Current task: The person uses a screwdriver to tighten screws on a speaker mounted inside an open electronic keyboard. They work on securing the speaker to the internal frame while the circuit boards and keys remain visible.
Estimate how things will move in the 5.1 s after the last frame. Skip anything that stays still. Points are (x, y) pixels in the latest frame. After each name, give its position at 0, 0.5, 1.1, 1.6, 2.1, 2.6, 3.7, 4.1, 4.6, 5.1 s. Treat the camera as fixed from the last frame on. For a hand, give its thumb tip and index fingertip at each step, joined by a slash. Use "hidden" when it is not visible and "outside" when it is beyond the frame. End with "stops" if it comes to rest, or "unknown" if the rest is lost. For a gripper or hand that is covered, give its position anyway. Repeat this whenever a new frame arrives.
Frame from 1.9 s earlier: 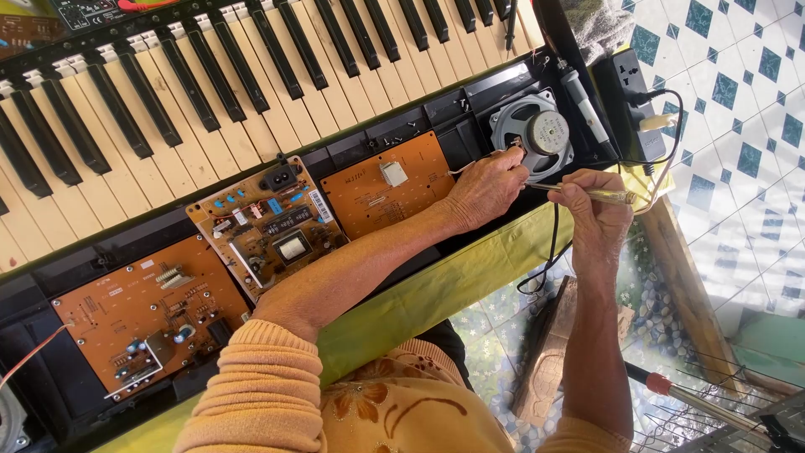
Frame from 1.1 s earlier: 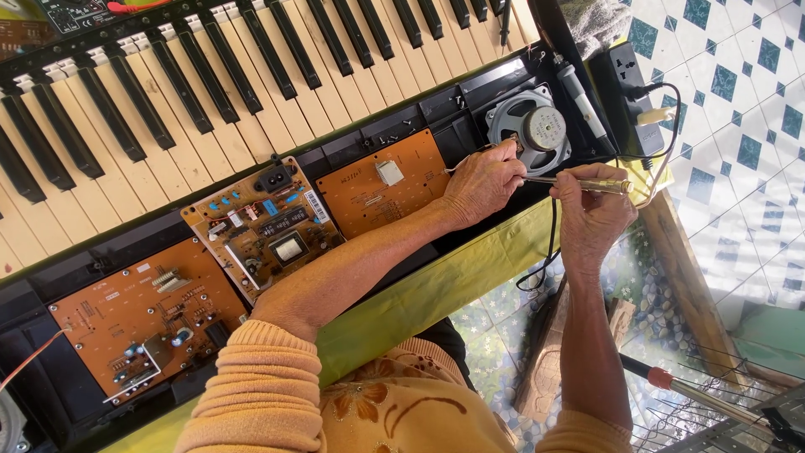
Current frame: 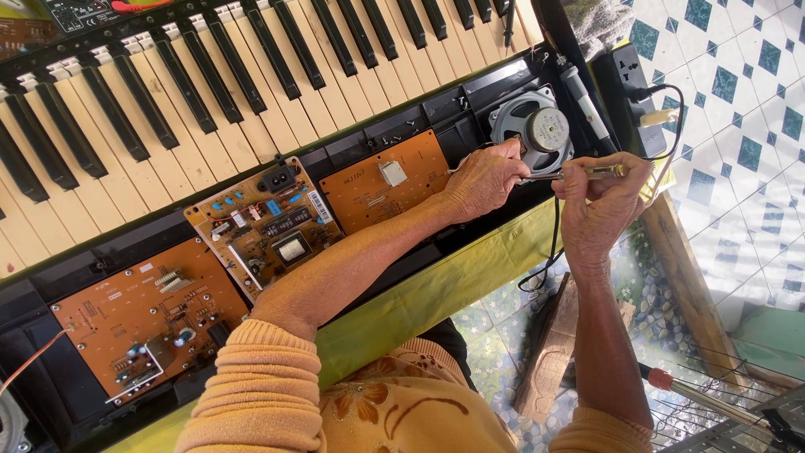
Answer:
screwdriver with clear yellow handle: (572, 175) (572, 177) (573, 179) (571, 172) (576, 175) (562, 177) (567, 185) (593, 186) (605, 173) (621, 157)
left hand: (522, 175)/(520, 177) (523, 177)/(522, 179) (526, 183)/(527, 180) (532, 175)/(532, 178) (523, 182)/(521, 188) (522, 182)/(518, 187) (517, 174)/(518, 187) (525, 183)/(533, 180) (549, 175)/(542, 183) (580, 143)/(564, 156)
right hand: (569, 158)/(604, 162) (567, 166)/(601, 163) (565, 166)/(601, 164) (570, 170)/(595, 157) (574, 167)/(572, 183) (558, 181)/(590, 180) (566, 185)/(603, 192) (603, 190)/(620, 183) (657, 221)/(678, 186) (573, 152)/(582, 158)

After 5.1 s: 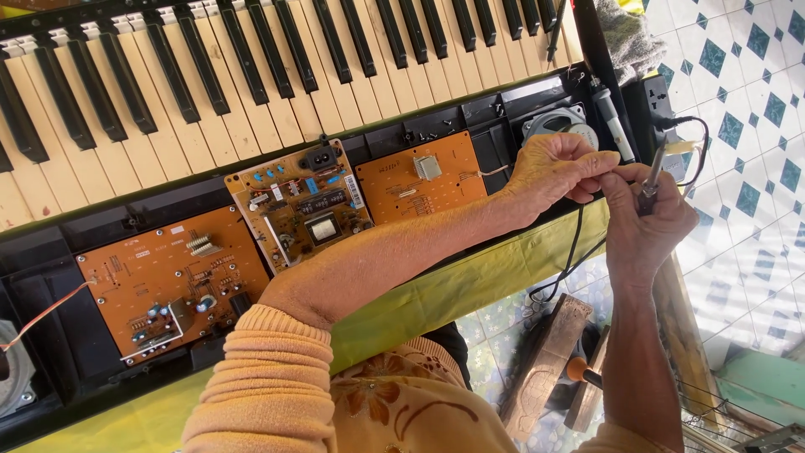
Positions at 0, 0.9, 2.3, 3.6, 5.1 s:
screwdriver with clear yellow handle: (653, 176) (557, 179) (563, 169) (581, 168) (599, 199)
left hand: (617, 158)/(598, 169) (535, 213)/(534, 207) (545, 196)/(544, 195) (545, 194)/(541, 195) (547, 193)/(533, 200)
right hand: (606, 166)/(614, 174) (545, 189)/(553, 189) (553, 189)/(563, 185) (591, 189)/(595, 184) (608, 207)/(608, 188)

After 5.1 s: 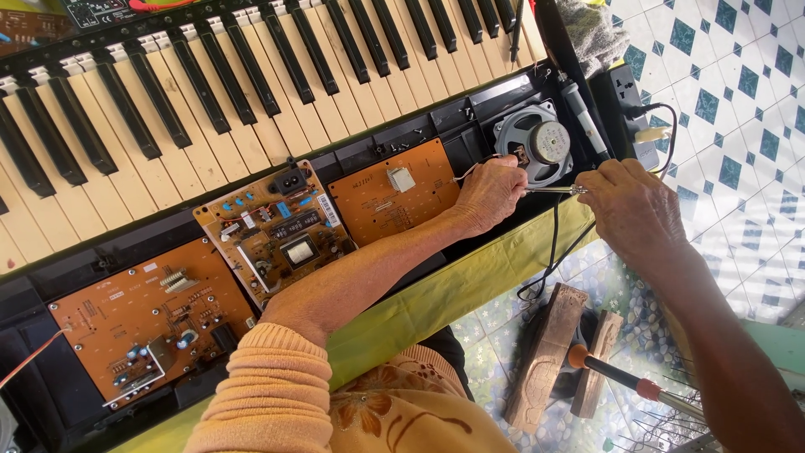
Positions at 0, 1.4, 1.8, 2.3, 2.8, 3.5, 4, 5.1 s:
screwdriver with clear yellow handle: (574, 190) (569, 198) (568, 192) (562, 191) (553, 200) (566, 198) (563, 191) (557, 184)
right hand: (583, 198)/(581, 179) (574, 204)/(580, 195) (571, 201)/(582, 198) (558, 192)/(587, 210) (565, 191)/(573, 213) (566, 200)/(585, 206) (559, 191)/(587, 206) (549, 193)/(564, 181)

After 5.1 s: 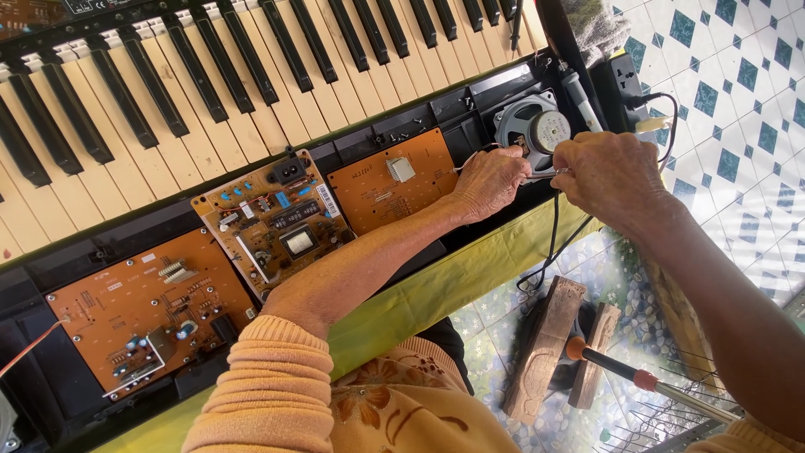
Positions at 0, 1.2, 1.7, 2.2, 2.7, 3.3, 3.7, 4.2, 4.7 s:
screwdriver with clear yellow handle: (558, 172) (547, 176) (557, 181) (586, 192) (571, 210) (555, 203) (558, 188) (564, 182) (562, 182)
thin orange and white speaker wire: (464, 164) (464, 164) (464, 164) (464, 164) (464, 164) (464, 162) (521, 143) (509, 143) (505, 144)
left hand: (517, 172)/(512, 184) (521, 180)/(519, 185) (515, 171)/(516, 182) (519, 171)/(515, 176) (524, 179)/(517, 181) (535, 173)/(533, 169) (518, 124)/(519, 126) (502, 122)/(504, 121) (482, 131)/(492, 134)
right hand: (550, 182)/(565, 169) (549, 181)/(555, 173) (551, 190)/(572, 180) (581, 202)/(592, 192) (569, 217)/(582, 209) (549, 203)/(559, 199) (561, 193)/(564, 194) (560, 188)/(563, 187) (537, 178)/(545, 180)

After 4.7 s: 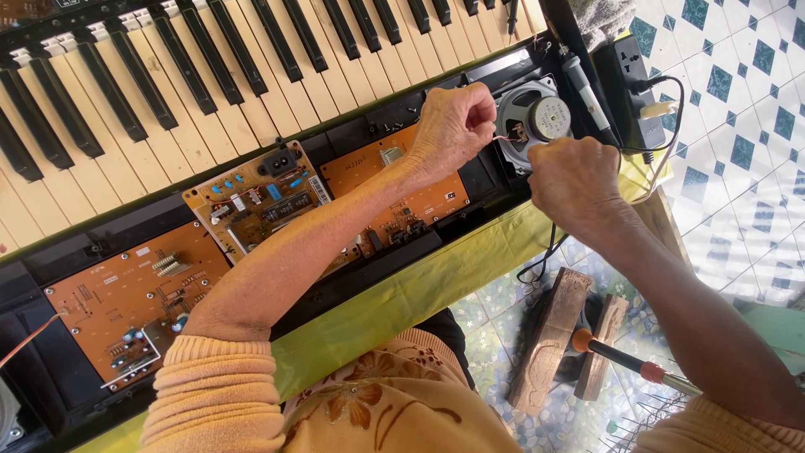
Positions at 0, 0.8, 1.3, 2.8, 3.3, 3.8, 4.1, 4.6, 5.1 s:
screwdriver with clear yellow handle: (563, 175) (559, 175) (551, 160) (612, 161) (609, 159) (593, 142) (587, 142) stops
left hand: (480, 123)/(490, 126) (502, 189)/(507, 179) (513, 173)/(507, 177) (518, 177)/(527, 170) (520, 175)/(528, 168) (513, 177)/(521, 175) (515, 178)/(523, 172) (517, 170)/(523, 176) (530, 166)/(524, 172)
right hand: (538, 170)/(546, 173) (550, 181)/(559, 173) (547, 168)/(556, 163) (614, 166)/(624, 162) (604, 159)/(614, 158) (596, 145)/(607, 138) (587, 143)/(598, 136) (601, 140)/(591, 139) (604, 138)/(589, 134)

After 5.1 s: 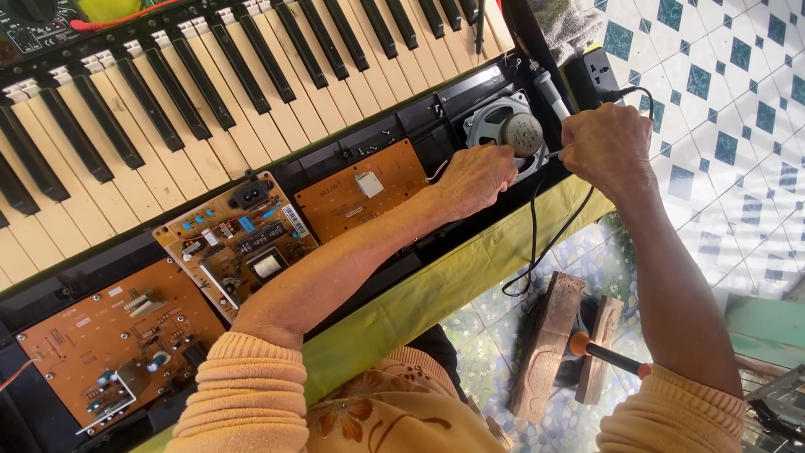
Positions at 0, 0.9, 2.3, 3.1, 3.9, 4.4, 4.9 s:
screwdriver with clear yellow handle: (560, 152) (569, 153) (550, 208) (540, 213) stops
left hand: (508, 180)/(502, 186) (506, 191)/(500, 190) (493, 186)/(505, 190) (491, 186)/(507, 190) (496, 182)/(496, 185) stops
right hand: (578, 151)/(564, 147) (570, 155)/(581, 143) (552, 211)/(556, 203) (549, 217)/(548, 211) (550, 216)/(550, 213) (544, 213)/(547, 210) (546, 208)/(550, 207)

